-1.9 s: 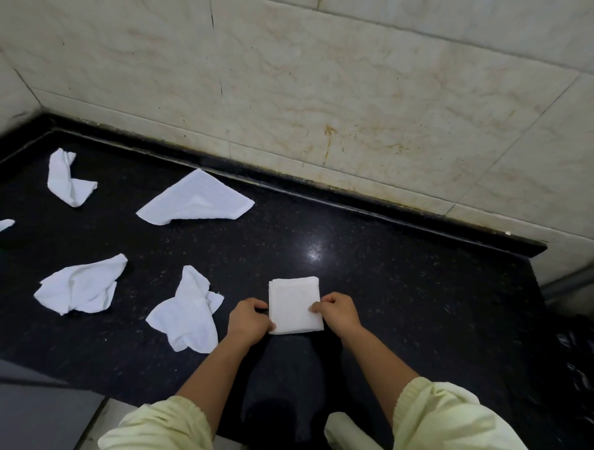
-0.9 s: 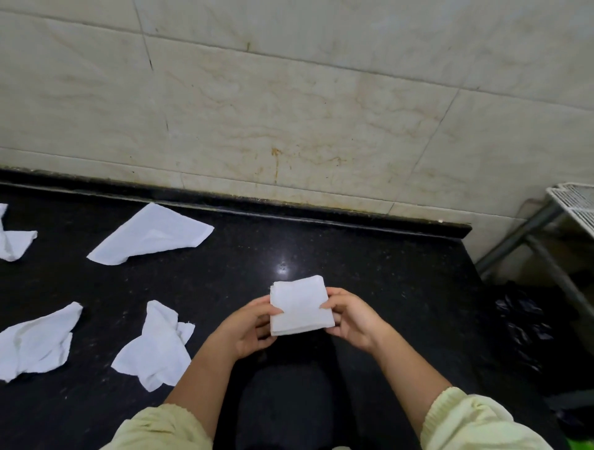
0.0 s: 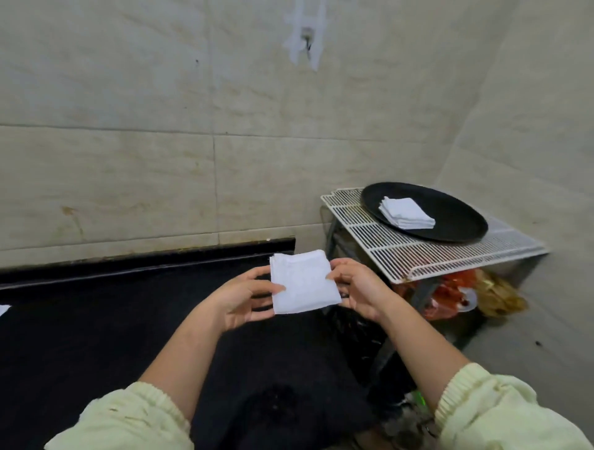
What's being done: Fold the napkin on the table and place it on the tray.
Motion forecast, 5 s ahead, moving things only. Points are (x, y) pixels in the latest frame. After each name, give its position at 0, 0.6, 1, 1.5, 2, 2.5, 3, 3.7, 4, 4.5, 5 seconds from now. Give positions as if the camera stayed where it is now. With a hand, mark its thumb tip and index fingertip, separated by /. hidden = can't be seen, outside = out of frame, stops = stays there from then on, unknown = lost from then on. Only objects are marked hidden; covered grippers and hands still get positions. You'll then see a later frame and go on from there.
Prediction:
white cloth napkin: (304, 282) (415, 234) (416, 200) (409, 209) (404, 209) (418, 204) (418, 204) hidden hidden hidden hidden
left hand: (283, 292)/(283, 269) (414, 227)/(408, 219) (414, 192)/(410, 187) (408, 199)/(400, 195) (402, 201)/(390, 196) (374, 201)/(368, 198) (243, 292)/(236, 289) outside outside outside outside
right hand: (329, 280)/(324, 269) (449, 230)/(442, 223) (442, 195)/(436, 191) (430, 204)/(426, 203) (425, 204)/(425, 202) (406, 197)/(404, 195) (281, 284)/(279, 276) outside outside outside outside

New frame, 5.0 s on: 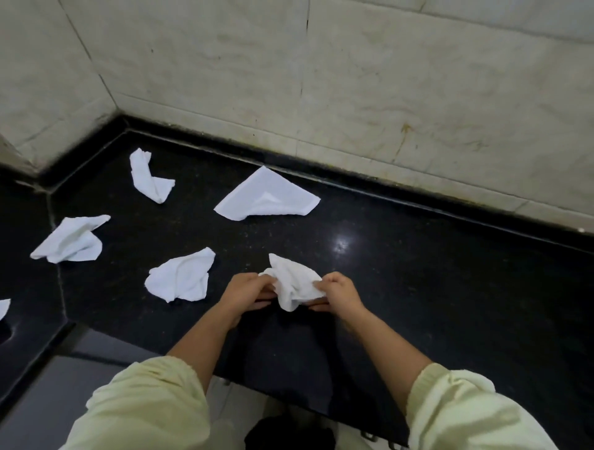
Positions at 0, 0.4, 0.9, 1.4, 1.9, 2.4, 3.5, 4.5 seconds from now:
white cloth napkin: (293, 281) (328, 270) (360, 239) (351, 275) (349, 265) (349, 255) (376, 196) (354, 275)
left hand: (275, 280)/(278, 286) (294, 244)/(286, 248) (304, 218)/(304, 217) (318, 298)/(317, 309) (313, 275)/(312, 284) (337, 271)/(333, 290) (340, 177)/(339, 174) (321, 277)/(322, 281)
right hand: (315, 284)/(320, 285) (364, 242)/(369, 241) (426, 225)/(432, 217) (379, 298)/(394, 291) (384, 275)/(386, 277) (385, 237)/(384, 236) (440, 190)/(437, 188) (415, 306)/(397, 301)

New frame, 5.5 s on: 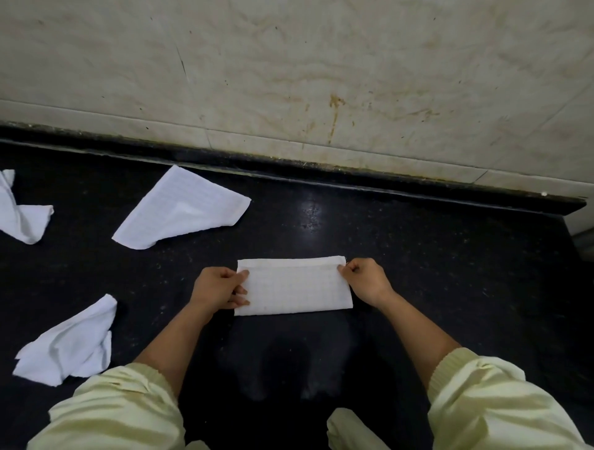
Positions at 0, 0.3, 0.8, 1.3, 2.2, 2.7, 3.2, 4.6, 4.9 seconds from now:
white cloth napkin: (293, 286) (294, 287) (292, 288) (290, 288) (260, 283) (262, 279) (262, 288) (355, 337) (487, 411)
left hand: (248, 271)/(244, 282) (246, 271)/(230, 276) (257, 307)/(241, 299) (257, 311)/(240, 301) (246, 298)/(234, 287) (234, 292)/(232, 289) (236, 302)/(233, 293) (330, 346)/(340, 305) (464, 427)/(475, 361)
right hand: (341, 264)/(346, 279) (346, 265)/(357, 278) (342, 292)/(348, 301) (340, 295)/(343, 299) (259, 283)/(262, 274) (248, 292)/(247, 287) (304, 286)/(296, 287) (378, 342)/(377, 323) (522, 422)/(514, 393)

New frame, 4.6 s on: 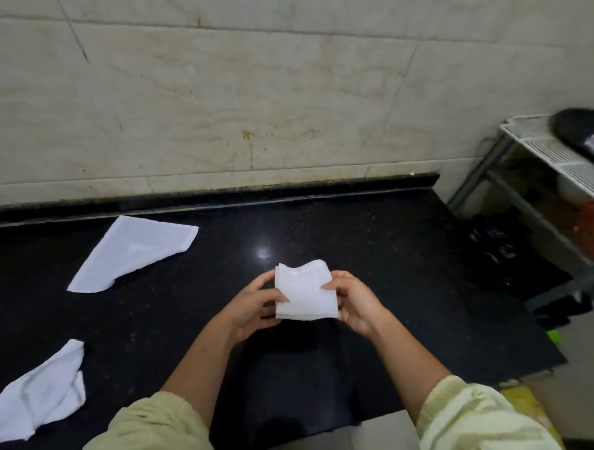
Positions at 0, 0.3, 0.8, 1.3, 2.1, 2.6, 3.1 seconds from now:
white cloth napkin: (305, 291) (400, 302) (589, 290) outside outside outside outside
left hand: (287, 301)/(289, 271) (386, 314)/(382, 271) (585, 307)/(563, 256) outside outside outside outside
right hand: (322, 289)/(320, 277) (422, 301)/(414, 287) outside outside outside outside outside

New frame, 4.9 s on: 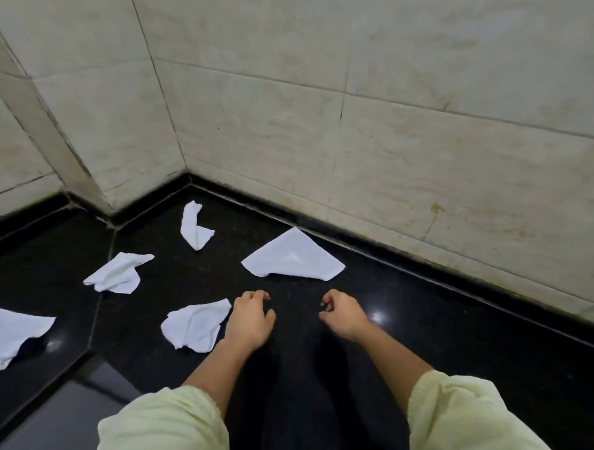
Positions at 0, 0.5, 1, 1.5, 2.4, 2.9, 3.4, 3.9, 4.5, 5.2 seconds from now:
white cloth napkin: (293, 257) (293, 257) (292, 256) (312, 277) (361, 314) (345, 373) (348, 358) (350, 350) stops
left hand: (270, 306)/(267, 293) (254, 262)/(243, 251) (262, 262)/(259, 262) (279, 248)/(283, 252) (313, 296)/(318, 295) (299, 392)/(306, 380) (313, 350)/(315, 352) (312, 317)/(306, 328) (315, 323)/(305, 321) (305, 352)/(304, 347)
right hand: (322, 313)/(323, 306) (322, 282)/(330, 286) (312, 267)/(314, 269) (345, 259)/(342, 270) (408, 328)/(408, 320) (394, 420)/(387, 417) (398, 377)/(395, 385) (395, 345)/(397, 358) (396, 341)/(403, 350) (394, 368)/(399, 382)

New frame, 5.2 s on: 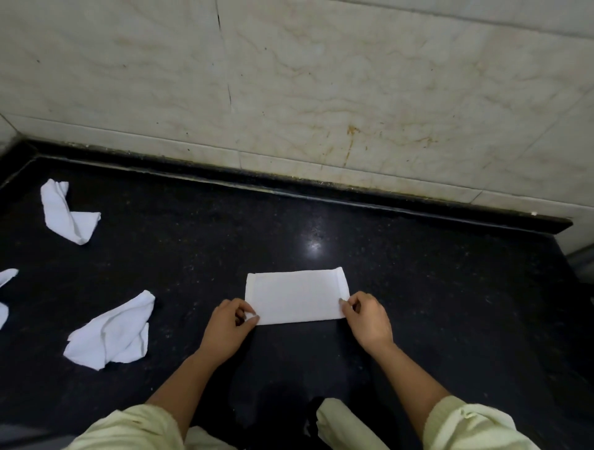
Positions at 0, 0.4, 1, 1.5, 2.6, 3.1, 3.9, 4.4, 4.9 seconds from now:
white cloth napkin: (297, 297) (296, 296) (294, 296) (274, 294) (270, 297) (274, 300) (411, 338) outside outside
left hand: (257, 317)/(253, 312) (253, 317)/(250, 307) (251, 311)/(247, 302) (251, 311)/(247, 302) (246, 306)/(239, 298) (257, 309)/(257, 310) (395, 343)/(396, 320) outside outside
right hand: (343, 299)/(349, 310) (341, 302)/(353, 296) (337, 289)/(342, 290) (281, 285)/(286, 278) (307, 298)/(303, 301) (292, 305)/(291, 298) (435, 347)/(426, 329) outside outside

